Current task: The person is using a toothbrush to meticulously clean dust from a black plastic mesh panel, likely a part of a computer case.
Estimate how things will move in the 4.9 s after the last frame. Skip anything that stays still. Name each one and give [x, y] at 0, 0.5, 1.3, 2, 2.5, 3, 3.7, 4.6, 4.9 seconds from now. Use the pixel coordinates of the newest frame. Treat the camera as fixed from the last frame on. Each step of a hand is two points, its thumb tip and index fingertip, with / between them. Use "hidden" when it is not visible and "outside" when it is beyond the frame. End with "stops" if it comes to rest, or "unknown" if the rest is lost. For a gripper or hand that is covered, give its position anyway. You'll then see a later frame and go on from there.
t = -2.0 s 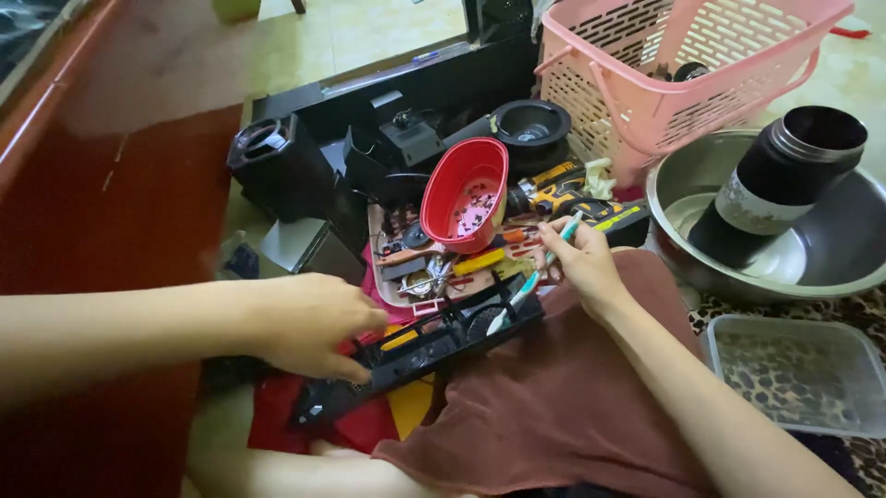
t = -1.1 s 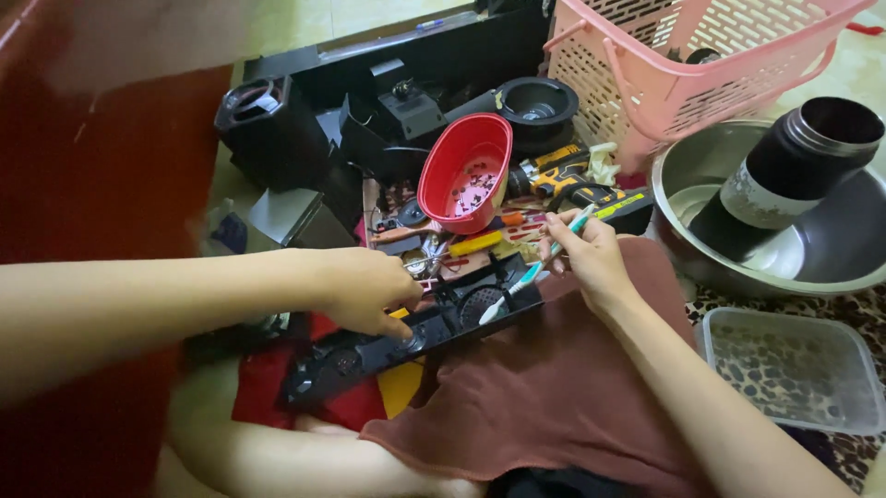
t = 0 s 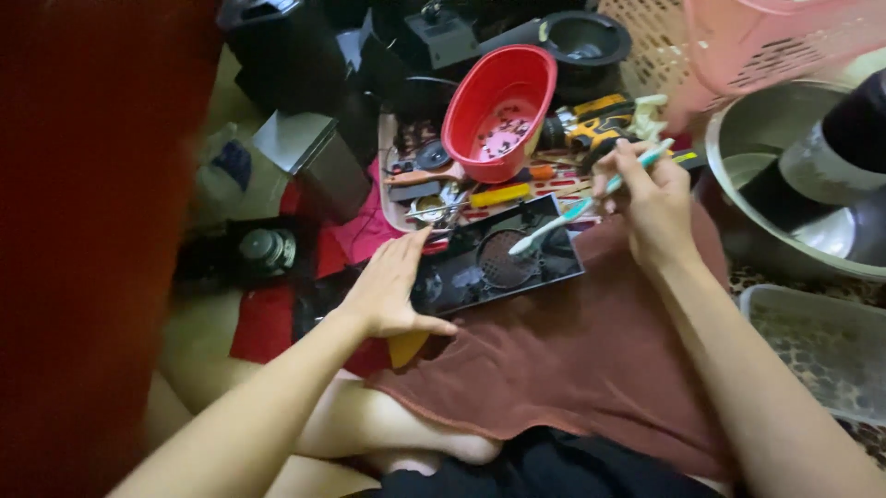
teal and white toothbrush: [590, 201] [538, 220] [533, 223] [533, 220] [530, 216] [515, 226] [543, 223] [540, 227] [536, 230]
black plastic panel with two mesh grilles: [440, 282] [416, 285] [379, 291] stops
left hand: [454, 338]/[430, 224] [416, 310]/[401, 237] [403, 309]/[371, 241] stops
right hand: [625, 140]/[613, 158] [562, 171]/[556, 189] [568, 182]/[558, 192] [563, 183]/[557, 193] [557, 184]/[555, 192] [539, 196]/[531, 209] [572, 169]/[562, 195] [560, 169]/[550, 191] [554, 176]/[548, 196]

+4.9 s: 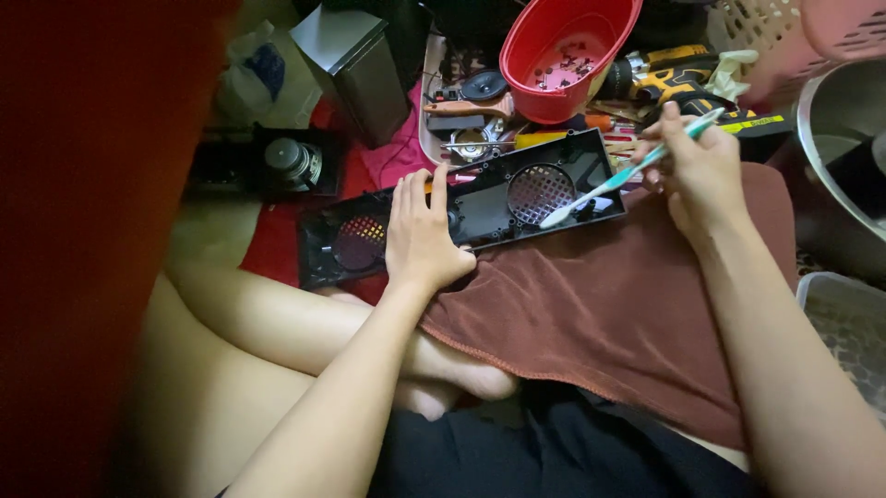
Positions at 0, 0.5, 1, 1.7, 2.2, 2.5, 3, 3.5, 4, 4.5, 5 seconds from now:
teal and white toothbrush: [633, 170] [613, 175] [608, 178] [607, 180] [605, 181] [608, 179] [610, 149] [586, 143] [608, 158] [600, 156] [611, 154]
right hand: [671, 107]/[656, 131] [644, 129]/[630, 142] [641, 130]/[632, 142] [639, 133]/[629, 146] [638, 131]/[628, 145] [643, 128]/[629, 144] [655, 122]/[626, 131] [625, 121]/[623, 117] [646, 120]/[655, 115] [651, 114]/[639, 122] [680, 95]/[651, 112]

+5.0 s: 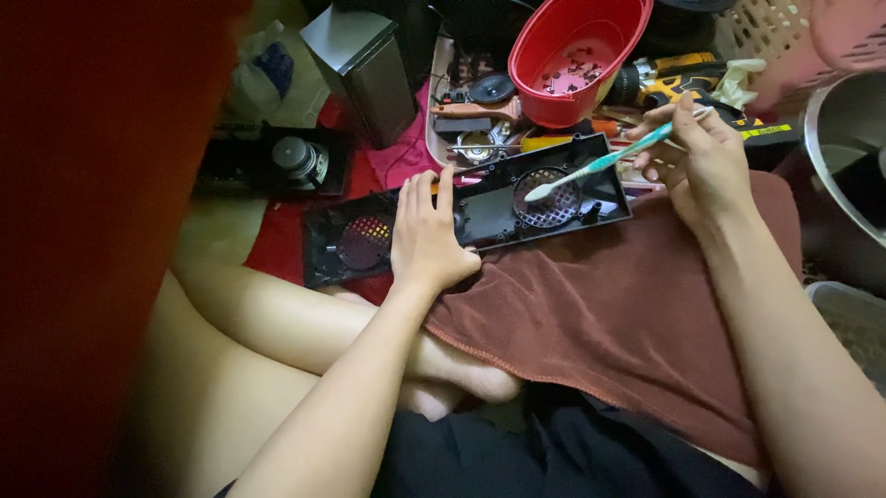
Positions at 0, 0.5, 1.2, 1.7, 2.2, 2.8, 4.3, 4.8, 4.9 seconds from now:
teal and white toothbrush: [619, 155] [640, 149] [634, 153] [636, 158] [646, 163] [636, 158] [667, 141] [656, 137] [646, 138]
black plastic panel with two mesh grilles: [467, 212] [467, 212] [468, 212] [468, 214] [469, 213] [469, 213] [467, 207] [448, 212] [441, 209]
left hand: [466, 246]/[447, 165] [466, 248]/[448, 167] [466, 247]/[449, 166] [467, 248]/[450, 168] [468, 249]/[451, 167] [468, 248]/[451, 166] [464, 239]/[449, 167] [458, 237]/[433, 168] [454, 236]/[429, 165]
right hand: [690, 97]/[660, 114] [727, 89]/[688, 109] [716, 91]/[679, 111] [716, 89]/[677, 114] [715, 92]/[678, 110] [720, 90]/[679, 111] [753, 82]/[722, 105] [734, 95]/[702, 107] [728, 99]/[696, 112]

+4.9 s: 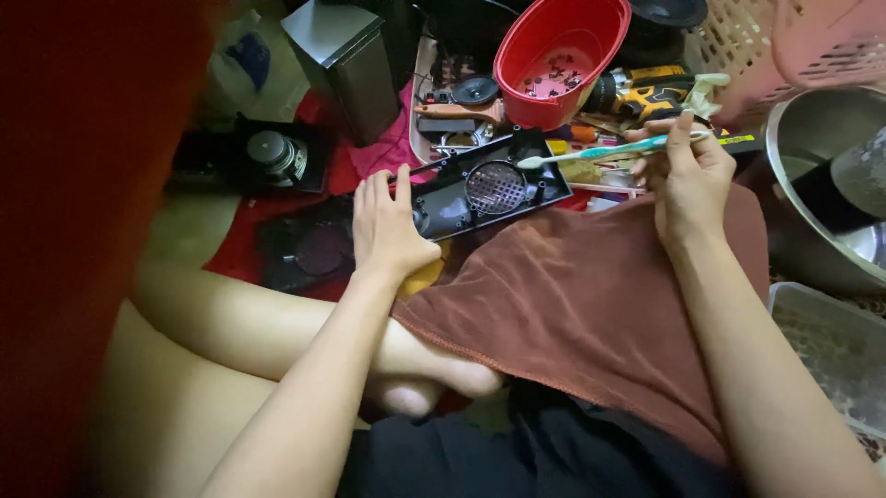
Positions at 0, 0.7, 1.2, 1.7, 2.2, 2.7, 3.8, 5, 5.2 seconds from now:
teal and white toothbrush: [613, 149] [592, 158] [594, 159] [596, 174] [591, 177] [588, 173] [577, 173] [543, 181] [536, 191]
black plastic panel with two mesh grilles: [415, 213] [393, 223] [387, 224] stops
left hand: [427, 240]/[403, 168] [447, 260]/[399, 171] [455, 257]/[416, 173] [455, 253]/[418, 171] [452, 252]/[418, 172] stops
right hand: [687, 117]/[659, 127] [652, 120]/[629, 136] [654, 120]/[629, 138] [648, 120]/[626, 145] [645, 119]/[620, 142] [646, 118]/[622, 142] [630, 123]/[613, 145] [589, 142]/[574, 158] [571, 159]/[563, 169]

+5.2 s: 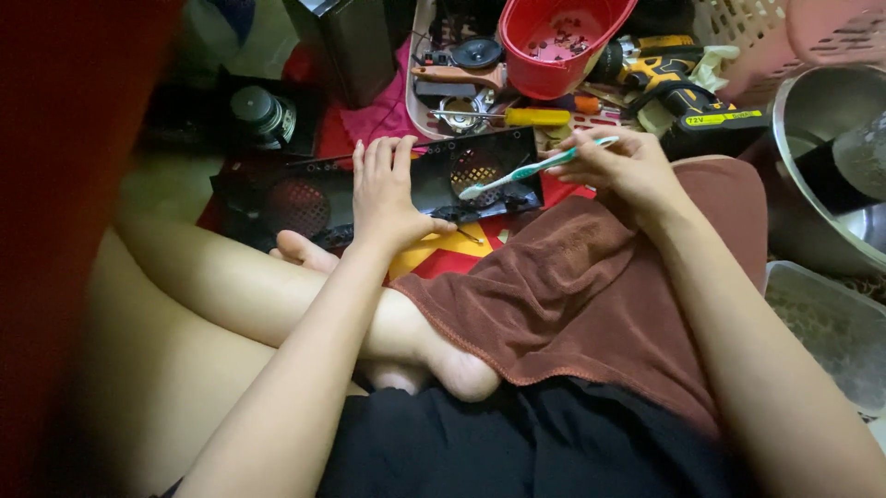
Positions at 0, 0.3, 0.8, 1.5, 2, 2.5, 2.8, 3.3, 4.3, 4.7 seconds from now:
right hand: [579, 132]/[569, 144] [595, 118]/[583, 132] [569, 137]/[565, 144] [599, 122]/[590, 138] [570, 136]/[575, 164] [582, 128]/[580, 157] [565, 142]/[575, 173] [577, 130]/[585, 160] [564, 174]/[578, 178] [562, 189]/[566, 178]

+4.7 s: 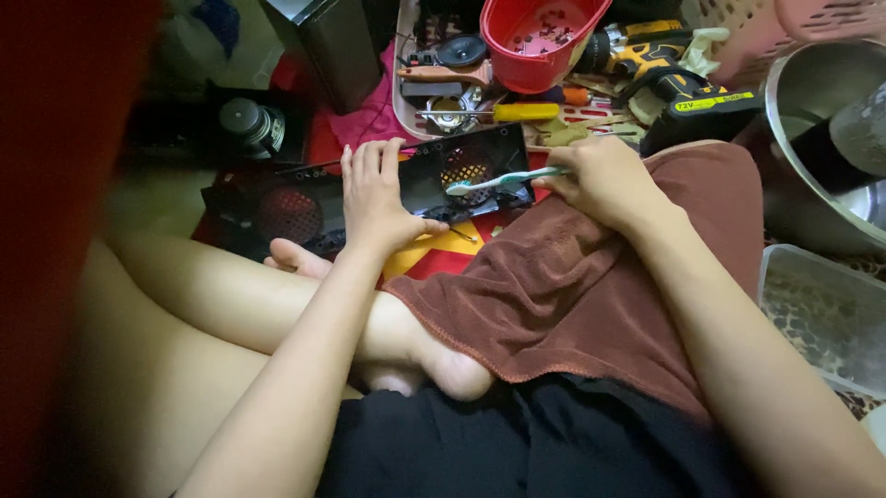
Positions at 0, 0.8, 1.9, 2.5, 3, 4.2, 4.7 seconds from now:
right hand: [551, 184]/[554, 173] [540, 180]/[528, 169] [547, 169]/[543, 160] [547, 169]/[542, 161] [541, 172]/[537, 161] [543, 178]/[537, 169] [531, 171]/[528, 163]

